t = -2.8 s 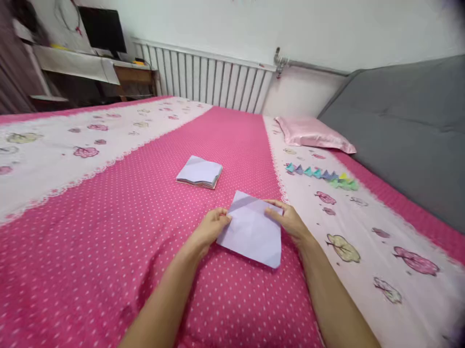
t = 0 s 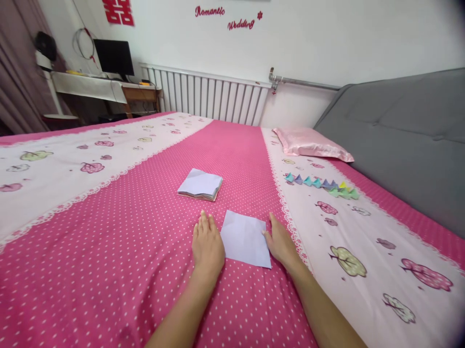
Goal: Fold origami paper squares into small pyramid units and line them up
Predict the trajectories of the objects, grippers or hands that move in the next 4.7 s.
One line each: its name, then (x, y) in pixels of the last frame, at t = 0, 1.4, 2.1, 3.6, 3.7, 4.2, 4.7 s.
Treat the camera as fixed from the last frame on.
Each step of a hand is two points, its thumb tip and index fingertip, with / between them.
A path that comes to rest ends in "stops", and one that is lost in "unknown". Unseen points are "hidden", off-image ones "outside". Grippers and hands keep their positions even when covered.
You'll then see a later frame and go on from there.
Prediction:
lavender origami paper: (246, 239) (257, 245) (250, 238) (246, 242) (246, 240) (246, 239) (248, 233)
left hand: (212, 232)/(210, 217) (237, 234)/(235, 222) (231, 221)/(236, 215) (254, 273)/(234, 222) (253, 277)/(232, 224) (234, 229)/(218, 215) (236, 227)/(228, 216)
right hand: (264, 230)/(269, 212) (283, 216)/(272, 225) (254, 229)/(255, 226) (250, 260)/(254, 224) (252, 266)/(256, 224) (260, 234)/(272, 210) (264, 233)/(257, 216)

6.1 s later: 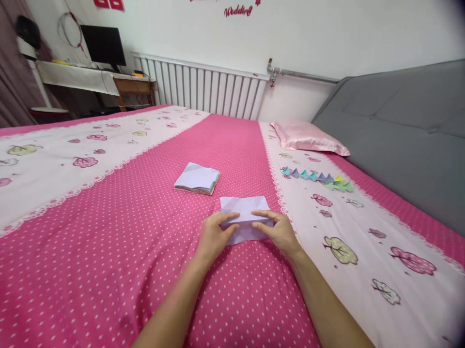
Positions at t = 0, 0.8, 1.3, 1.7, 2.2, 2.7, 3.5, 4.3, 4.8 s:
lavender origami paper: (244, 217) (245, 213) (248, 221) (247, 223) (248, 212) (240, 222) (250, 211) (249, 224) (253, 234)
left hand: (236, 225)/(239, 214) (239, 222)/(242, 219) (232, 213)/(231, 213) (229, 209)/(232, 215) (225, 205)/(226, 205) (230, 210)/(240, 211) (241, 217)/(253, 219) (245, 220)/(246, 230) (247, 222)/(241, 238)
right hand: (252, 224)/(251, 212) (251, 222)/(249, 219) (264, 210)/(264, 211) (269, 206)/(261, 208) (261, 213)/(259, 209) (247, 235)/(240, 232) (253, 219)/(250, 214) (256, 217)/(254, 212) (255, 216)/(258, 229)

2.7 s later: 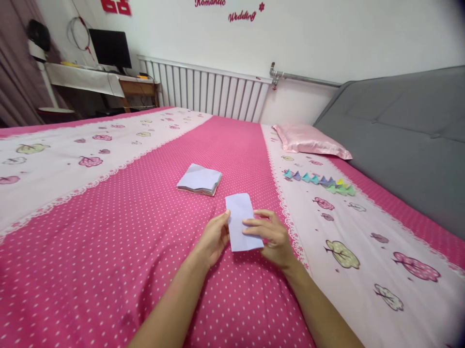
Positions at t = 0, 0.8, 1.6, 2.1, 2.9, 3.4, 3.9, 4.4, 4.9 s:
lavender origami paper: (242, 223) (252, 213) (251, 226) (255, 236) (256, 232) (250, 221) (248, 219) (246, 218) (241, 218)
left hand: (233, 211)/(242, 212) (244, 218)/(255, 220) (247, 221)/(248, 231) (249, 223)/(243, 239) (264, 246)/(260, 254) (258, 241)/(255, 241) (244, 232)/(251, 226) (247, 232)/(251, 222) (238, 215)/(243, 211)
right hand: (249, 236)/(242, 233) (255, 220)/(252, 215) (258, 218)/(256, 213) (258, 218)/(260, 230) (263, 214)/(266, 230) (258, 218)/(262, 202) (253, 222)/(258, 210) (252, 225)/(251, 223) (259, 223)/(254, 222)

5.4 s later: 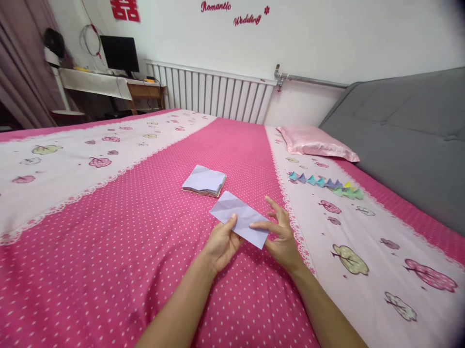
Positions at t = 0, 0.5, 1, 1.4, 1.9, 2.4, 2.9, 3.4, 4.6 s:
lavender origami paper: (240, 218) (242, 216) (243, 213) (243, 213) (241, 209) (240, 206) (258, 221) (249, 215) (252, 214)
left hand: (238, 214)/(244, 210) (257, 232)/(259, 219) (255, 227)/(256, 225) (252, 224)/(252, 226) (243, 218)/(244, 227) (238, 216)/(239, 226) (237, 214)/(248, 211) (241, 219)/(242, 206) (253, 224)/(229, 202)
right hand: (255, 231)/(251, 225) (259, 225)/(262, 223) (257, 226)/(257, 220) (255, 227)/(254, 225) (257, 226)/(257, 222) (259, 224)/(257, 218) (260, 221)/(261, 208) (260, 228)/(253, 218) (266, 219)/(274, 210)

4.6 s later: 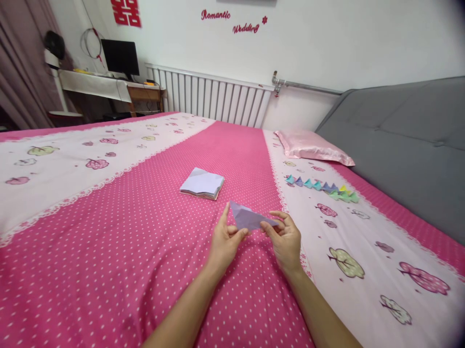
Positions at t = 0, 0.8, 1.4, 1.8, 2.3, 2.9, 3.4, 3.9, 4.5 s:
lavender origami paper: (250, 217) (240, 220) (255, 240) (252, 240) (255, 242) (257, 241) (250, 241) (245, 247) (244, 245)
left hand: (251, 227)/(226, 205) (235, 214)/(237, 221) (247, 223)/(247, 233) (245, 222)/(246, 230) (248, 226)/(250, 222) (255, 241)/(251, 222) (237, 239)/(250, 223) (240, 251)/(241, 234) (251, 270)/(250, 248)
right hand: (263, 222)/(271, 213) (260, 240)/(252, 227) (264, 224)/(261, 220) (257, 231)/(256, 219) (248, 236)/(254, 215) (258, 234)/(258, 218) (259, 237)/(245, 224) (247, 270)/(242, 233) (249, 251)/(241, 232)

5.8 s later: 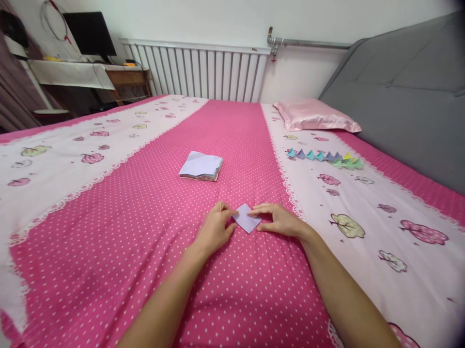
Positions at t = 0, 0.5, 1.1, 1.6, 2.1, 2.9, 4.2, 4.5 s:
lavender origami paper: (246, 218) (246, 217) (246, 216) (247, 215) (246, 217) (248, 217) (243, 205) (246, 206)
left hand: (235, 223)/(240, 214) (235, 218)/(239, 218) (232, 213)/(232, 217) (232, 214)/(233, 214) (238, 215)/(243, 214) (239, 218)/(241, 214) (244, 208)/(246, 212) (242, 213)/(250, 211)
right hand: (256, 229)/(247, 214) (255, 224)/(248, 214) (253, 214)/(250, 202) (252, 206)/(248, 204) (252, 216)/(249, 213) (262, 223)/(244, 212) (252, 209)/(247, 201) (256, 207)/(248, 210)

